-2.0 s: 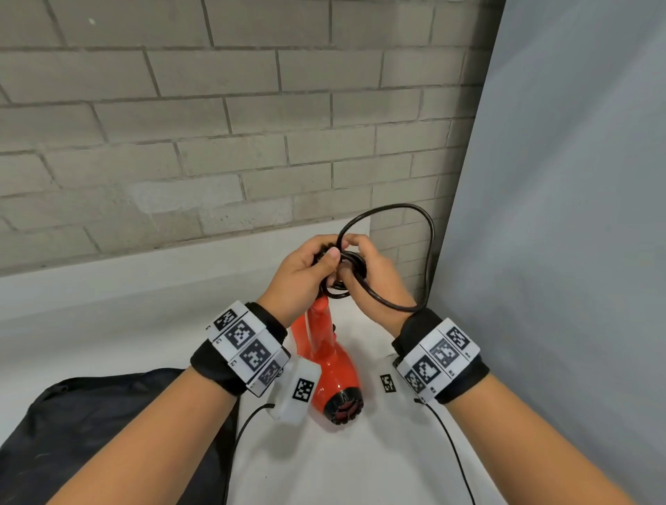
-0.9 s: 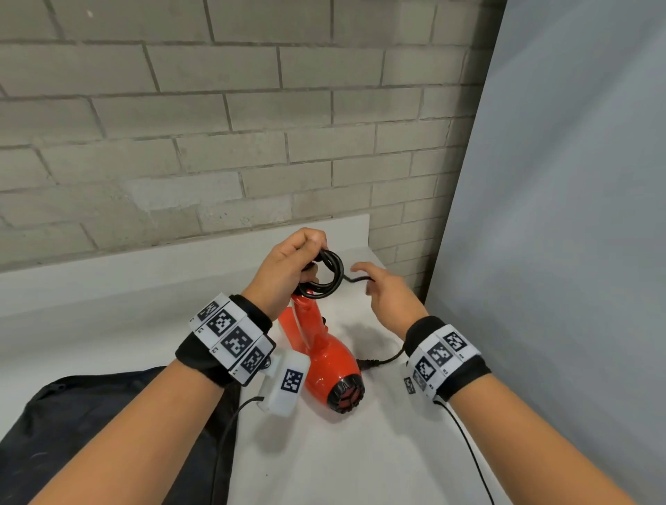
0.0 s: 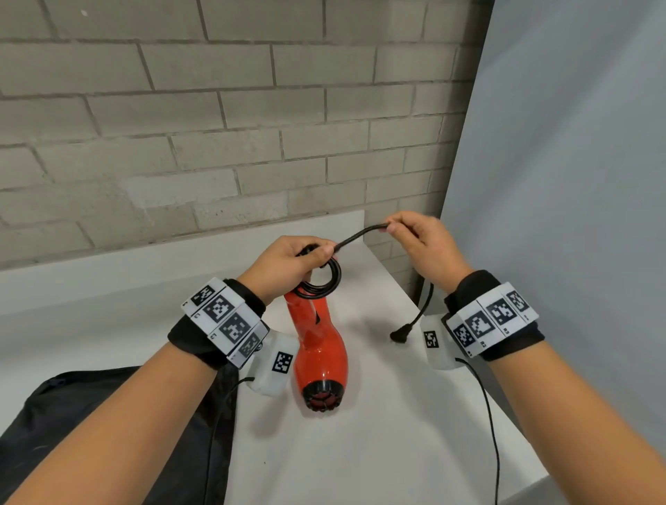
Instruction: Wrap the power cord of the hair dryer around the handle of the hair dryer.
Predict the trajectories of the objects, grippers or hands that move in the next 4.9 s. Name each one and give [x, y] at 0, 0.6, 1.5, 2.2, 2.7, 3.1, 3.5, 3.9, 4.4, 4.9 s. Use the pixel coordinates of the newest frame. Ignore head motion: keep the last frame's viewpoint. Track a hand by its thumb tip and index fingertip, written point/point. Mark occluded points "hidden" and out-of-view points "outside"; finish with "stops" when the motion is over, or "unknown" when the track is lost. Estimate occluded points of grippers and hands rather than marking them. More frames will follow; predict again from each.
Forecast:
red hair dryer with black power cord: [319, 352] [324, 349] [326, 355] [324, 349] [328, 350] [326, 350] [325, 351] [325, 349] [334, 348] [334, 349]
left hand: [329, 246]/[339, 249] [309, 226]/[320, 232] [323, 228]/[334, 232] [308, 226]/[322, 233] [331, 230]/[341, 239] [343, 253]/[352, 235] [335, 246]/[341, 239] [322, 230]/[332, 233] [324, 224]/[336, 231] [341, 228]/[349, 229]
right hand: [386, 223]/[380, 232] [397, 326]/[391, 329] [328, 259]/[331, 261] [399, 326]/[396, 330] [341, 270]/[331, 284] [379, 207]/[373, 224] [378, 245]/[385, 260] [412, 322]/[406, 326] [346, 245]/[351, 245] [340, 248]/[353, 260]

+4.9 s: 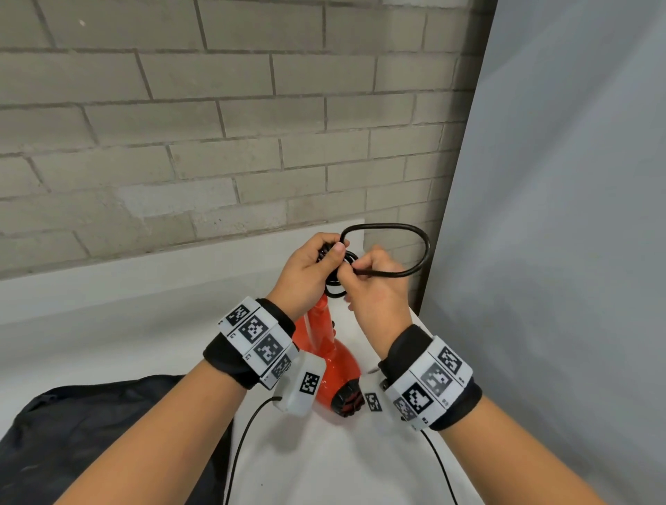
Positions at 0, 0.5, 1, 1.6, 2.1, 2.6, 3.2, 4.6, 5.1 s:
left hand: [340, 241]/[349, 242] [324, 242]/[334, 244] [325, 244]/[336, 245] [332, 245]/[334, 234] [352, 255]/[354, 242] [334, 248]/[347, 250] [340, 262]/[354, 251] [332, 249]/[337, 247] [329, 236]/[342, 238]
right hand: [340, 262]/[354, 275] [319, 271]/[324, 231] [317, 277]/[329, 262] [326, 275]/[342, 267] [344, 265]/[333, 264] [406, 338]/[395, 343] [355, 291]/[344, 300] [400, 332]/[397, 334] [354, 267]/[371, 269]

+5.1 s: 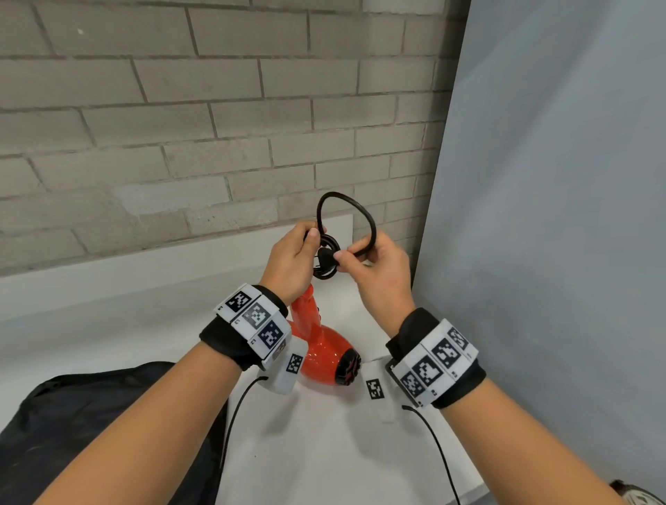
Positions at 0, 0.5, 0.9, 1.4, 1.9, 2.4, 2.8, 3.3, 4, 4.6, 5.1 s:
left hand: [313, 225]/[325, 228] [330, 235]/[342, 241] [315, 232]/[327, 234] [327, 241]/[329, 229] [353, 260]/[360, 231] [325, 232]/[330, 221] [332, 231]/[340, 220] [344, 239]/[355, 226] [331, 252]/[335, 235] [315, 229]/[321, 226] [317, 229]/[333, 224]
right hand: [335, 252]/[349, 253] [329, 248]/[347, 256] [329, 258]/[327, 235] [345, 280]/[338, 286] [367, 207]/[361, 216] [391, 275]/[381, 274] [348, 242]/[358, 237] [336, 248]/[343, 220] [376, 207]/[371, 223] [349, 269]/[345, 263] [330, 249]/[342, 238]

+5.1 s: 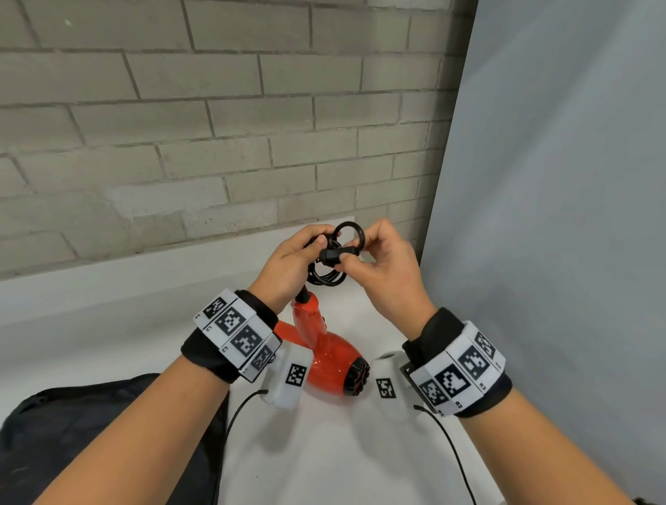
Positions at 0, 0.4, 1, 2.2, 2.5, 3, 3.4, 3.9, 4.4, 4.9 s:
red hair dryer with black power cord: [328, 359] [331, 361] [328, 358] [329, 359] [329, 359] [329, 359] [329, 364] [326, 363] [328, 365] [367, 341]
left hand: [323, 235]/[340, 229] [330, 234]/[351, 232] [337, 252]/[349, 229] [331, 230]/[356, 235] [339, 227]/[358, 234] [350, 234]/[359, 228] [351, 260]/[353, 235] [346, 242]/[357, 244] [355, 265]/[363, 244] [320, 285]/[328, 288]
right hand: [338, 256]/[352, 246] [345, 258]/[360, 252] [340, 257]/[363, 258] [339, 265]/[344, 230] [338, 262]/[348, 228] [343, 262]/[351, 263] [353, 257]/[332, 233] [371, 241]/[361, 236] [343, 394]/[318, 346] [371, 371]/[376, 325]

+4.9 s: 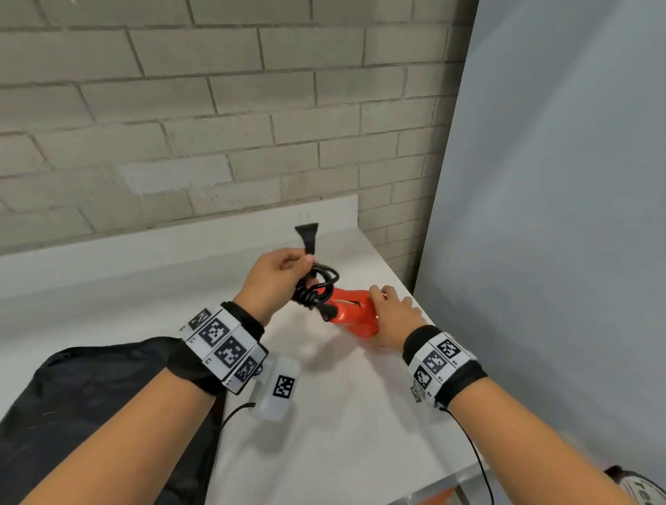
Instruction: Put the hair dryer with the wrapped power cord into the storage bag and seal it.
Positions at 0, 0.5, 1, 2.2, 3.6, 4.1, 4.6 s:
black storage bag: [112, 422] [112, 422] [112, 422] [98, 398] [171, 387] [131, 332] [129, 354]
left hand: [310, 255]/[317, 258] [284, 328]/[291, 329] [261, 328]/[258, 324] [188, 314]/[208, 319] [178, 397]/[193, 332] [143, 323]/[148, 303] [178, 369]/[183, 298]
right hand: [362, 340]/[370, 298] [366, 346]/[359, 312] [355, 348]/[355, 315] [266, 329]/[236, 328] [275, 370]/[295, 340] [310, 333]/[333, 309] [314, 326]/[340, 310]

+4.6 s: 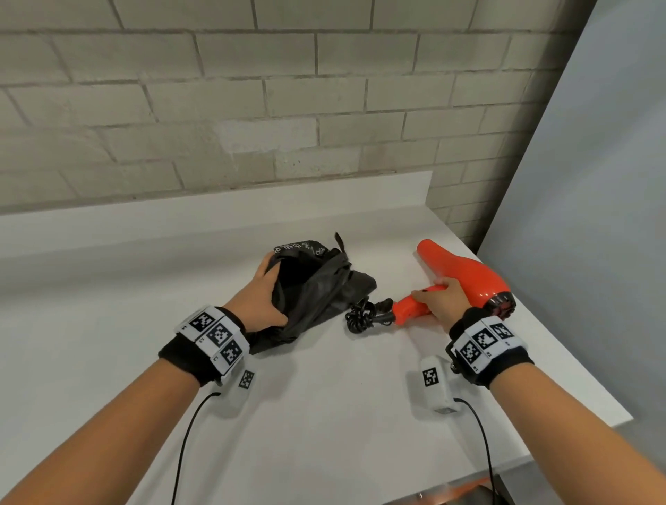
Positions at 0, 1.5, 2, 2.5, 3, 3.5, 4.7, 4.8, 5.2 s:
red hair dryer with black power cord: [465, 281] [376, 209] [365, 229] [360, 255] [360, 261] [308, 236] hidden hidden hidden
black storage bag: [307, 295] [322, 287] [325, 294] [341, 288] [346, 305] [347, 277] [346, 262] [344, 263] [322, 269]
left hand: [293, 321]/[293, 256] [270, 245]/[290, 203] [266, 218]/[299, 205] [352, 210]/[376, 195] [351, 277]/[376, 203] [312, 253]/[312, 193] [288, 214]/[284, 207] [286, 218]/[286, 208] [290, 218]/[293, 217]
right hand: [413, 294]/[433, 281] [384, 283]/[369, 263] [386, 296]/[363, 279] [377, 294]/[344, 278] [372, 307]/[370, 269] [436, 259]/[437, 258] [458, 211]/[450, 209] [459, 212]/[452, 207] [329, 244]/[333, 214]

